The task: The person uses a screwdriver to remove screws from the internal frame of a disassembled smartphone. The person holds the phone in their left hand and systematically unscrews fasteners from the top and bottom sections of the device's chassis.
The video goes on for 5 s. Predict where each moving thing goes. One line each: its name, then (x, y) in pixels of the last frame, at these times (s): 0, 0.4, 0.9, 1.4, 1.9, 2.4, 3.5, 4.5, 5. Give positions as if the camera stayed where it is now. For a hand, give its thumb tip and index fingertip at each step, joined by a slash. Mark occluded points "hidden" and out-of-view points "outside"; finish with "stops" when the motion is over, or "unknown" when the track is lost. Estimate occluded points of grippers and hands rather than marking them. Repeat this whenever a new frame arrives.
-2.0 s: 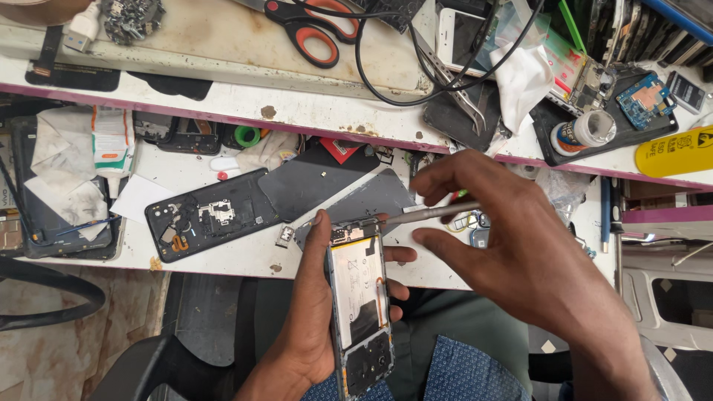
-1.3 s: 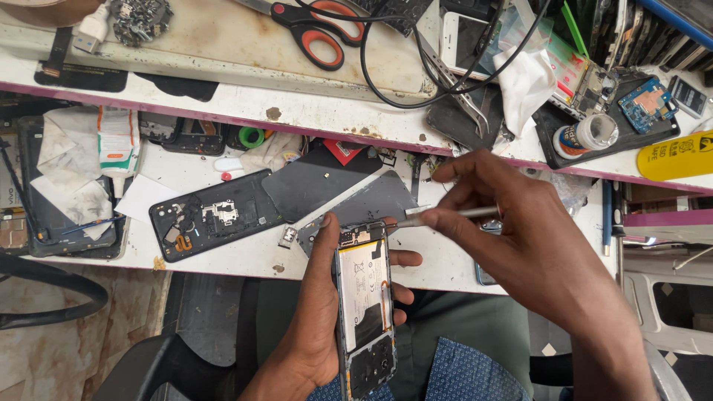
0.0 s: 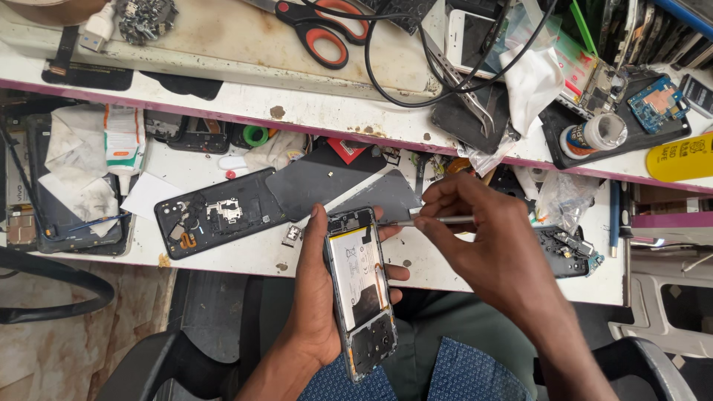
opened smartphone with exposed battery: (361, 290) (357, 284) (370, 292) (370, 291) (369, 294) (367, 302) (367, 306) (368, 307) (362, 304)
silver screwdriver with red cap: (441, 221) (437, 219) (446, 236) (442, 235) (441, 235) (435, 220) (431, 225) (433, 231) (456, 228)
left hand: (308, 210)/(383, 214) (305, 206)/(380, 215) (316, 209)/(398, 208) (313, 210)/(397, 207) (320, 213)/(392, 210) (320, 214)/(394, 221) (327, 214)/(398, 227) (325, 217)/(400, 229) (310, 215)/(390, 228)
right hand: (422, 223)/(429, 206) (423, 223)/(433, 206) (430, 243)/(442, 214) (426, 239)/(438, 211) (417, 236)/(430, 215) (409, 226)/(413, 184) (428, 240)/(413, 206) (426, 246)/(428, 220) (440, 232)/(457, 207)

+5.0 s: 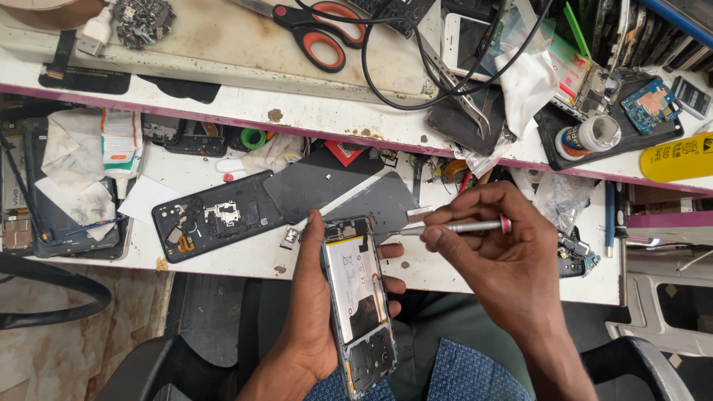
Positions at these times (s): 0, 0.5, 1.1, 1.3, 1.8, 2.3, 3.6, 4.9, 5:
opened smartphone with exposed battery: (359, 304) (356, 291) (354, 286) (354, 287) (366, 297) (368, 298) (363, 304) stops
silver screwdriver with red cap: (451, 227) (422, 225) (426, 226) (429, 223) (437, 230) (434, 233) (419, 215) (446, 217) (457, 224)
left hand: (306, 216)/(386, 228) (307, 210)/(382, 217) (304, 210)/(379, 216) (302, 209)/(377, 215) (314, 214)/(398, 221) (321, 217)/(399, 228) (322, 213)/(395, 228) stops
right hand: (436, 232)/(452, 207) (407, 230)/(420, 213) (414, 230)/(427, 213) (420, 225)/(433, 207) (423, 229)/(441, 211) (417, 226)/(439, 210) (410, 225)/(413, 197) (442, 213)/(456, 191) (437, 210)/(451, 191)

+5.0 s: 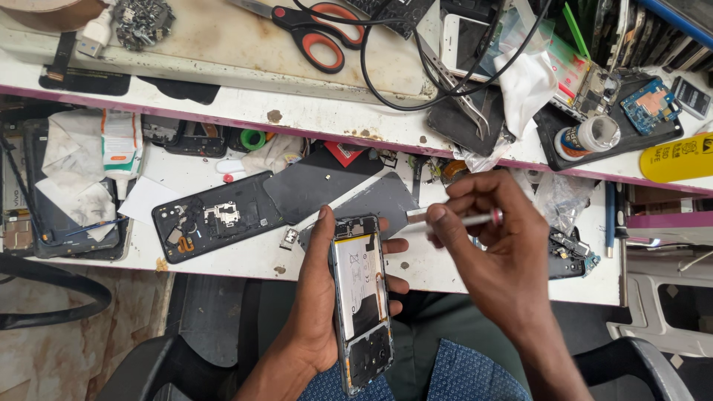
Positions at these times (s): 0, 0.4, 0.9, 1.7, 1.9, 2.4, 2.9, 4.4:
opened smartphone with exposed battery: (362, 301) (369, 311) (366, 316) (363, 318) (362, 318) (364, 316) (364, 316) (359, 320)
silver screwdriver with red cap: (457, 223) (415, 244) (407, 248) (408, 249) (404, 249) (407, 249) (400, 250) (404, 254)
left hand: (317, 213)/(390, 227) (340, 224)/(403, 259) (346, 224)/(404, 268) (341, 227)/(391, 251) (348, 225)/(397, 257) (340, 225)/(395, 261) (343, 229)/(393, 262) (347, 227)/(389, 259)
right hand: (437, 209)/(450, 191) (380, 242)/(377, 228) (380, 244)/(382, 228) (378, 241)/(378, 229) (378, 243)/(382, 237) (377, 243)/(377, 229) (378, 246)/(384, 238) (377, 245)/(383, 237)

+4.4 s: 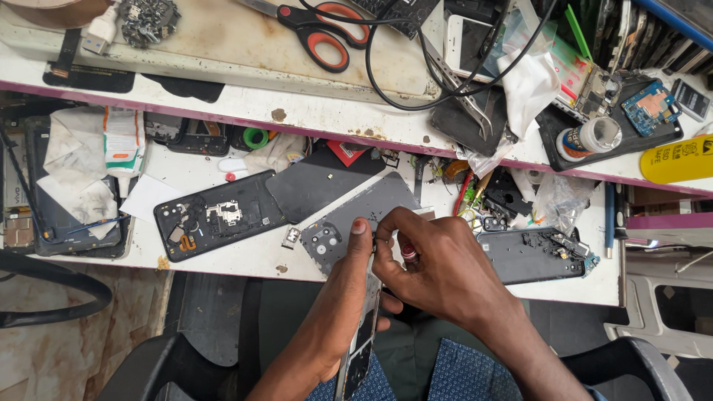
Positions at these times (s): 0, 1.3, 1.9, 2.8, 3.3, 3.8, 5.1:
opened smartphone with exposed battery: (363, 321) (371, 312) (376, 312) (376, 311) (373, 311) (372, 312) (362, 324)
silver screwdriver with red cap: (409, 255) (456, 225) (450, 224) (451, 224) (453, 219) (450, 214) (403, 252)
left hand: (352, 227)/(392, 260) (332, 215)/(407, 239) (338, 214)/(411, 240) (338, 213)/(411, 239) (337, 215)/(405, 239) (335, 216)/(407, 240) (359, 228)/(394, 258)
right hand: (381, 246)/(387, 238) (521, 183)/(485, 189) (514, 185)/(481, 185) (516, 189)/(491, 191) (431, 215)/(446, 184) (429, 220)/(443, 174) (381, 247)/(394, 245)

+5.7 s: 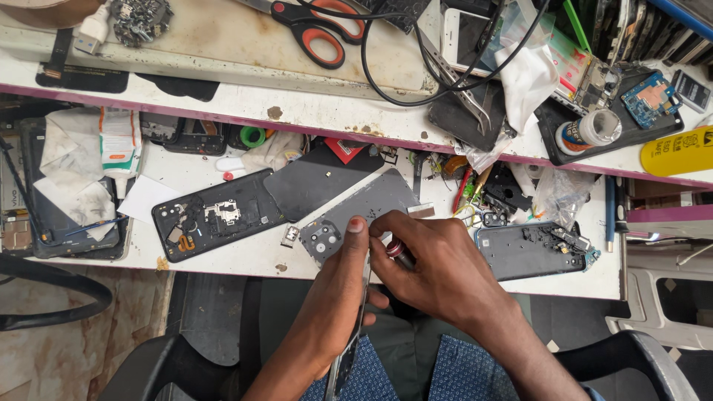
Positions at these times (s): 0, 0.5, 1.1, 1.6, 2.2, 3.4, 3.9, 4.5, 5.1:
opened smartphone with exposed battery: (356, 320) (357, 324) (329, 378) (331, 369) (331, 372) (330, 370) (341, 306) (330, 299) (332, 303)
silver screwdriver with red cap: (398, 252) (396, 249) (396, 250) (400, 250) (399, 251) (395, 249) (398, 232) (444, 239) (478, 241)
left hand: (350, 224)/(376, 248) (350, 226)/(382, 252) (359, 221)/(382, 246) (352, 227)/(372, 249) (353, 223)/(383, 257) (349, 224)/(374, 258) (325, 213)/(349, 237) (299, 203)/(341, 230) (271, 208)/(377, 215)
right hand: (376, 244)/(383, 238) (371, 249)/(383, 243) (370, 244)/(379, 236) (373, 245)/(381, 235) (372, 246)/(383, 235) (367, 242)/(374, 232) (385, 230)/(386, 219) (435, 238)/(442, 226) (449, 237)/(468, 233)

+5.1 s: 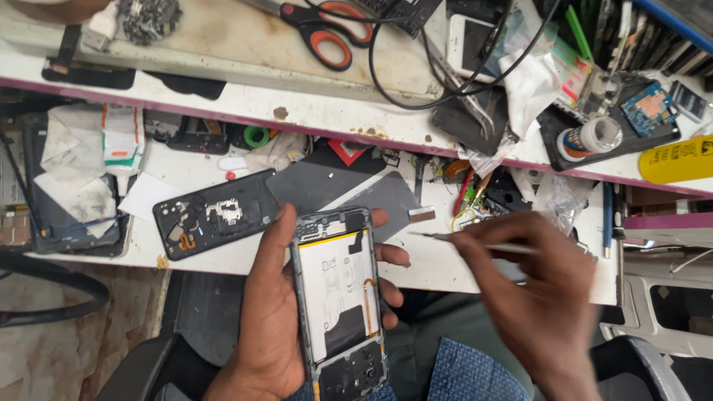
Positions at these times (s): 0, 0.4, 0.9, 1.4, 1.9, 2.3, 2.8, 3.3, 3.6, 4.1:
opened smartphone with exposed battery: (340, 303) (311, 294) (305, 293) (362, 293) (358, 285) (357, 301) (384, 320) (378, 317) (373, 319) (371, 317)
silver screwdriver with red cap: (485, 244) (442, 256) (432, 249) (424, 215) (433, 216) (487, 237) (466, 261) (452, 259) (443, 239) (438, 218)
left hand: (280, 208)/(385, 216) (246, 205)/(331, 213) (236, 204)/(326, 213) (311, 216)/(376, 218) (305, 208)/(377, 215) (308, 216)/(386, 229) (337, 232)/(426, 242) (334, 233)/(412, 269) (331, 226)/(408, 265) (330, 224)/(402, 241)
right hand: (456, 239)/(475, 235) (427, 251)/(443, 248) (420, 246)/(434, 243) (407, 210)/(423, 208) (418, 211)/(437, 203) (469, 228)/(490, 221) (446, 249)/(477, 244) (419, 254)/(447, 249) (412, 242)/(428, 243) (407, 224)/(434, 202)

